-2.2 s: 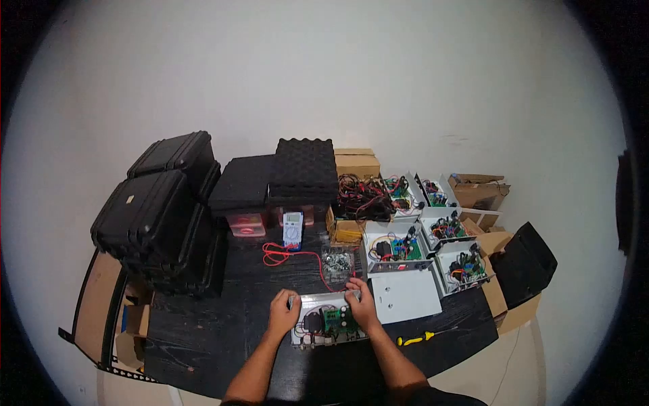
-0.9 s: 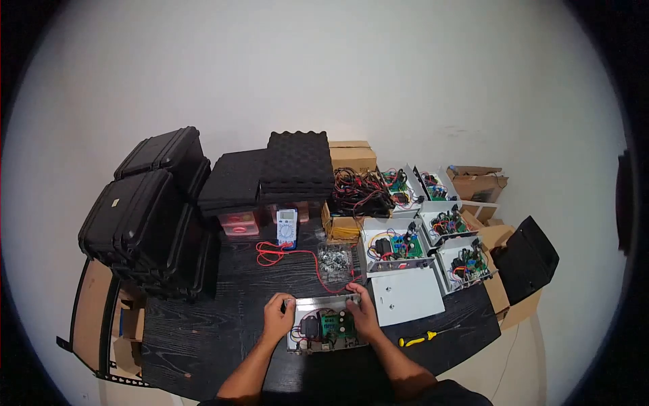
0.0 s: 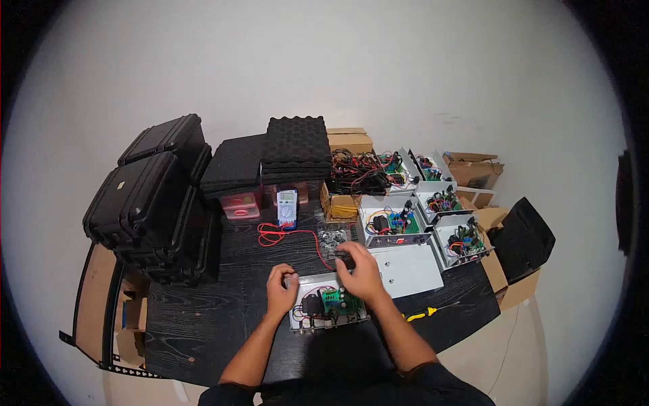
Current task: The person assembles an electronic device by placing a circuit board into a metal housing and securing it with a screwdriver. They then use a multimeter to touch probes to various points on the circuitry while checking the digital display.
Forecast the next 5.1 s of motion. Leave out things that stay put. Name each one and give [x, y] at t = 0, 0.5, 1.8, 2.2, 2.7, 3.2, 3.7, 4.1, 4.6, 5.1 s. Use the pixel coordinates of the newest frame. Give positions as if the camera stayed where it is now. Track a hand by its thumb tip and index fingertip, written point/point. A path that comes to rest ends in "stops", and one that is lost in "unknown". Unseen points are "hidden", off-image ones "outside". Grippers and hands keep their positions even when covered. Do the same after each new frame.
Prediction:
open metal housing with green circuit board: [329, 302] [326, 303] [326, 303] [326, 303] [326, 303] [326, 303] [326, 303] [326, 303] [324, 301] [314, 307]
small metal screw: hidden hidden [312, 273] [309, 278] [309, 292] [307, 294] hidden hidden hidden hidden
left hand: [294, 273]/[291, 273] [288, 264]/[296, 268] [310, 276]/[307, 271] [307, 283]/[306, 278] [298, 286]/[297, 275] [302, 306]/[306, 297] [307, 315]/[304, 300] [307, 314]/[305, 300] [300, 301]/[300, 282] [281, 321]/[278, 303]
right hand: [339, 262]/[340, 249] [332, 234]/[331, 228] [313, 273]/[313, 268] [315, 280]/[309, 278] [315, 291]/[313, 291] [314, 292]/[311, 291] [318, 302]/[311, 294] [317, 304]/[312, 296] [330, 332]/[328, 316] [327, 328]/[330, 308]

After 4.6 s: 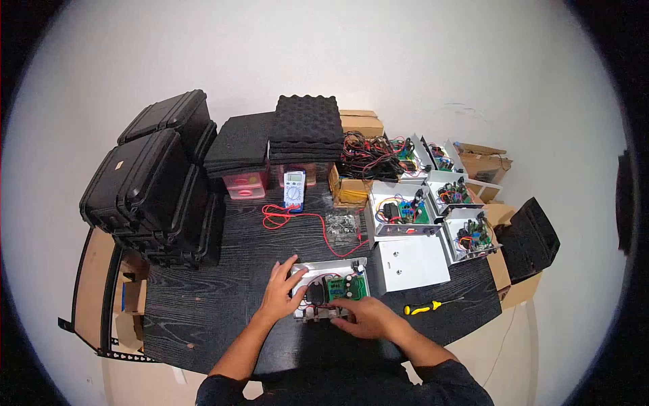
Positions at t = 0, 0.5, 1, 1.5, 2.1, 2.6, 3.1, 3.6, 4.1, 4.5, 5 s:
open metal housing with green circuit board: [331, 290] [320, 296] [301, 293] [303, 284] [306, 285] [305, 285] [322, 258] [313, 257] [310, 259] stops
left hand: [305, 289]/[305, 269] [285, 310]/[282, 291] [294, 338]/[295, 333] [334, 311]/[335, 301] [321, 311]/[325, 301] [322, 309]/[330, 297] [332, 306]/[326, 288] [328, 299]/[316, 280] [321, 295]/[308, 267] [316, 281]/[323, 263] [313, 280]/[322, 263]
right hand: [335, 323]/[334, 306] [333, 319]/[337, 297] [299, 288]/[305, 257] [292, 267]/[288, 243] [349, 272]/[342, 258] [344, 275]/[339, 262] [321, 307]/[327, 275] [316, 300]/[324, 274] [316, 302]/[326, 276] [319, 303]/[325, 275] [339, 209]/[342, 211]

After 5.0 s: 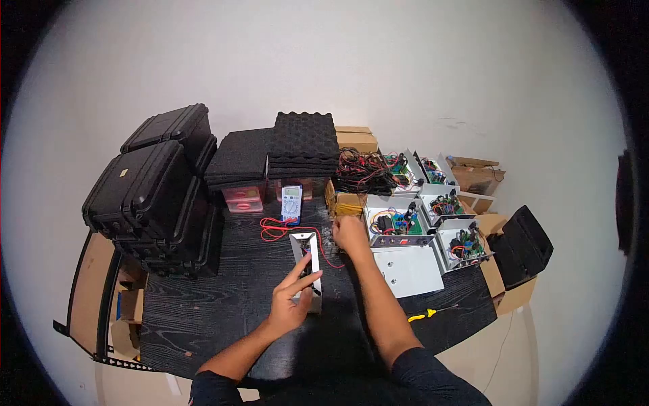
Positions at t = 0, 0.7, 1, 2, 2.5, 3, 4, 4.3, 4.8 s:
small metal nut: hidden hidden [323, 260] [323, 284] stops
right hand: [335, 222]/[337, 224] [332, 225]/[334, 222] [324, 263]/[325, 260] [323, 287]/[323, 283] stops

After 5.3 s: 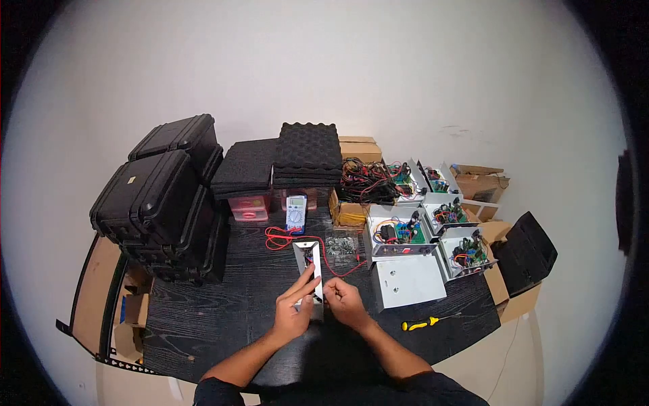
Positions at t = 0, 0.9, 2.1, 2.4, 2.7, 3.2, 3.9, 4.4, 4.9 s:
open metal housing with green circuit board: [308, 279] [308, 279] [308, 280] [308, 280] [309, 280] [320, 279] [307, 298] stops
left hand: [311, 294]/[318, 278] [312, 294]/[318, 278] [312, 295]/[318, 278] [313, 296]/[318, 278] [317, 304]/[309, 267] [316, 310]/[301, 248] [320, 323]/[321, 270] [321, 322]/[317, 269] [336, 307]/[331, 277]
right hand: [324, 289]/[323, 291] [325, 297]/[326, 292] [324, 293]/[326, 289] [325, 295]/[326, 289] [326, 295]/[326, 288] [350, 271]/[345, 264] [338, 235]/[340, 235] stops

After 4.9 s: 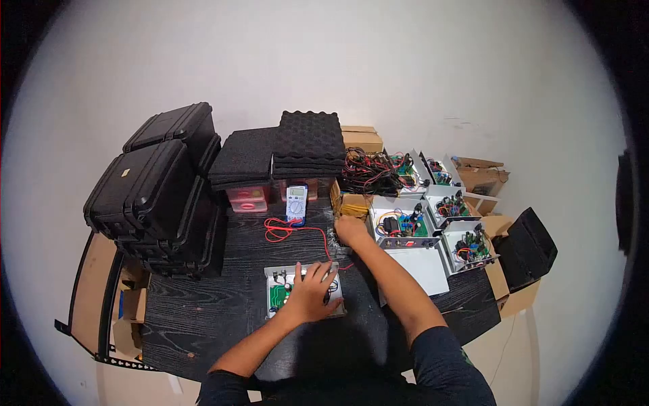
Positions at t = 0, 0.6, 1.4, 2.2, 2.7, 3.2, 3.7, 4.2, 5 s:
small metal screw: hidden [319, 261] [330, 277] [328, 274] [329, 277] [329, 280] [332, 277] [328, 276] [326, 279]
left hand: [339, 301]/[334, 271] [317, 267]/[315, 257] [328, 278]/[326, 276] [326, 275]/[324, 273] [330, 283]/[331, 281] [329, 286]/[329, 283] [327, 283]/[327, 278] [323, 278]/[324, 269] [312, 281]/[312, 275]
right hand: [338, 227]/[342, 227] [318, 259]/[318, 253] [344, 228]/[344, 228] [321, 242]/[322, 243] [333, 275]/[329, 270] [334, 284]/[331, 279] [333, 279]/[334, 277] [330, 276]/[327, 274] [330, 279]/[328, 277]

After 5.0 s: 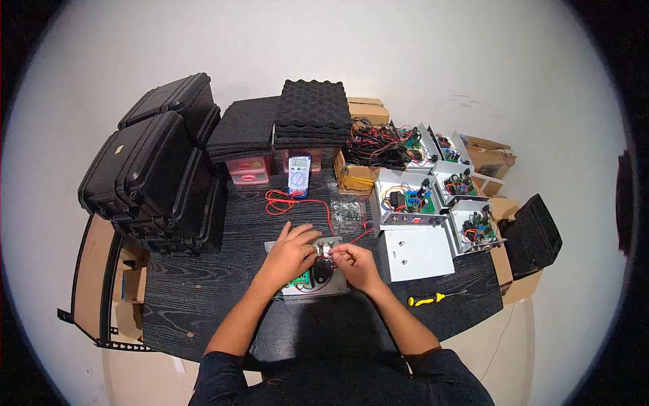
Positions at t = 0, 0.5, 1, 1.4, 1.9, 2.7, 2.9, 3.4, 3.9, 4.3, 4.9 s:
open metal housing with green circuit board: [307, 268] [307, 268] [307, 268] [308, 268] [319, 247] [303, 255] stops
left hand: [314, 257]/[315, 251] [318, 260]/[317, 257] [317, 268]/[318, 258] [318, 301]/[316, 261] [318, 292]/[317, 237] [294, 296]/[295, 231] [292, 282]/[306, 234] [295, 279]/[315, 242] [293, 280]/[315, 242] unknown
right hand: [333, 256]/[331, 253] [335, 263]/[333, 259] [331, 271]/[330, 259] [331, 272]/[330, 255] [329, 288]/[334, 236] [311, 293]/[318, 244] [311, 293]/[319, 244] [330, 220]/[334, 211] [345, 203]/[344, 201] [344, 199]/[343, 199] [319, 241]/[319, 238]

